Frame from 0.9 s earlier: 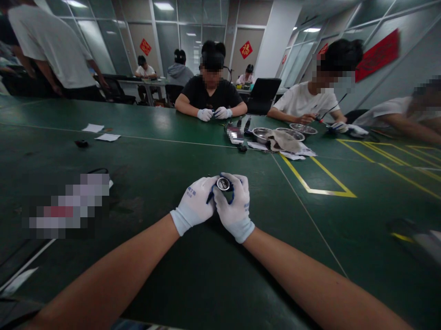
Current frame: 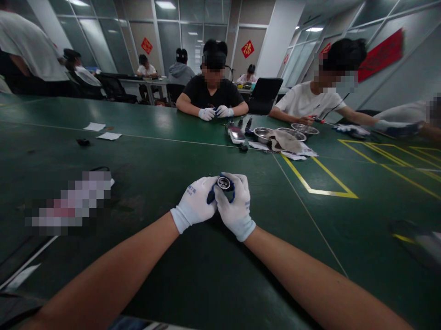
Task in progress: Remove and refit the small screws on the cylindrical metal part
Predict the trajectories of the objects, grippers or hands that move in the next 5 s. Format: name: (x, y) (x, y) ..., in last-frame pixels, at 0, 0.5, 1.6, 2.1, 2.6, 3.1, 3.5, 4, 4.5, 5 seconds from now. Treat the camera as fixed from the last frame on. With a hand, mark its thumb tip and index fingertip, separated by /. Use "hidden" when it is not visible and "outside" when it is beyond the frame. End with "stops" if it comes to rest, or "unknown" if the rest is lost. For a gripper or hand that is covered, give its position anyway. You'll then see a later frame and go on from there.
left hand: (216, 195)/(224, 182) (216, 193)/(223, 183) (216, 191)/(223, 179) (216, 191)/(224, 179) (215, 190)/(225, 178) (215, 190)/(219, 170) (214, 189)/(213, 167) (215, 190)/(221, 175) stops
right hand: (218, 186)/(220, 176) (218, 186)/(219, 177) (219, 186)/(219, 174) (219, 185)/(219, 175) (219, 185)/(223, 169) (222, 184)/(227, 171) (221, 183)/(227, 170) (220, 183)/(228, 170) (219, 184)/(227, 169) (220, 188)/(225, 173)

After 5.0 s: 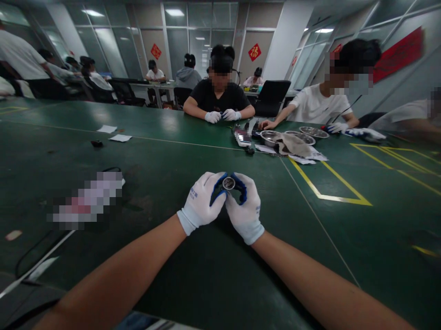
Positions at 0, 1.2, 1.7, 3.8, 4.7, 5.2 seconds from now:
cylindrical metal part: (229, 184) (223, 181) (218, 180) hidden (238, 189) (239, 186)
left hand: (223, 192)/(227, 175) (217, 184)/(220, 172) (217, 186)/(219, 172) (204, 172)/(206, 167) (224, 188)/(229, 178) (223, 185)/(224, 181)
right hand: (227, 190)/(232, 176) (221, 192)/(228, 179) (220, 191)/(223, 172) unknown

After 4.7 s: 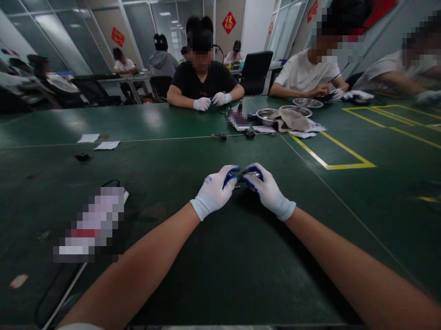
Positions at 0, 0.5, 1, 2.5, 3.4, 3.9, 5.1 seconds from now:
cylindrical metal part: (249, 178) (249, 174) (246, 175) (264, 163) (243, 184) (241, 189) (248, 175)
left hand: (235, 179)/(237, 168) (233, 176)/(233, 172) (235, 174)/(234, 168) (219, 161)/(220, 158) (236, 187)/(238, 182) (239, 190)/(239, 189) (227, 173)/(229, 171)
right hand: (242, 174)/(244, 176) (242, 171)/(244, 172) (235, 178)/(241, 171) (257, 162)/(257, 161) (235, 188)/(236, 186) (234, 191)/(232, 188) (245, 180)/(243, 177)

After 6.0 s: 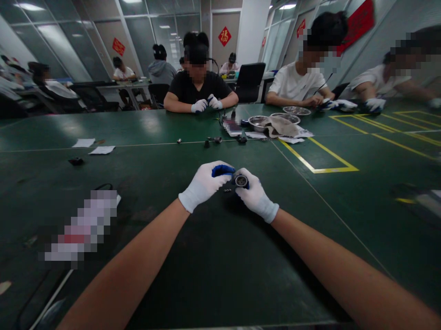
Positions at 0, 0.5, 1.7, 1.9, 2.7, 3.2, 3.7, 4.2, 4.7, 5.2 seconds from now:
left hand: (233, 177)/(235, 172) (238, 186)/(241, 187) (221, 181)/(222, 179) (220, 180)/(222, 177) (219, 180)/(220, 178) (217, 183)/(218, 181) (236, 179)/(238, 176) (239, 182)/(238, 183) (238, 182)/(232, 177) (236, 188)/(235, 170)

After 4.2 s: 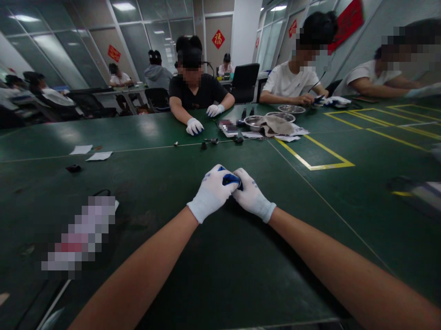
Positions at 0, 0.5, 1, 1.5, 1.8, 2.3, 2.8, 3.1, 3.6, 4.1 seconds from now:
left hand: (236, 183)/(235, 183) (235, 183)/(230, 178) (233, 189)/(232, 171) (238, 193)/(239, 178) (238, 192)/(239, 177) (239, 191)/(239, 176) (239, 191)/(239, 177) (238, 191)/(239, 177) (219, 169)/(213, 158) (213, 150)/(192, 138)

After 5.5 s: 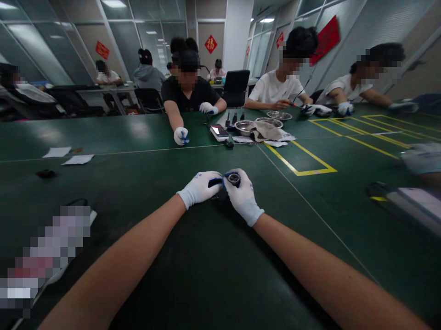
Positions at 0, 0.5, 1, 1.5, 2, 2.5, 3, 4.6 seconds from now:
cylindrical metal part: (234, 179) (232, 179) (214, 172) (192, 168) (194, 169) (195, 170) (196, 170) (205, 183)
black tool with metal tip: (216, 183) (213, 186) (213, 186) (213, 186) (215, 187) (225, 172) (218, 167) (280, 159)
left hand: (223, 185)/(227, 181) (217, 181)/(216, 169) (217, 179)/(212, 165) (190, 173)/(192, 163) (193, 174)/(195, 164) (194, 174)/(196, 165) (195, 174)/(198, 165) (208, 187)/(210, 184)
right hand: (225, 178)/(226, 177) (224, 182)/(228, 169) (220, 187)/(233, 157) (216, 189)/(216, 174) (213, 191)/(211, 179) (220, 171)/(220, 168) (217, 168)/(221, 168) (216, 183)/(215, 181)

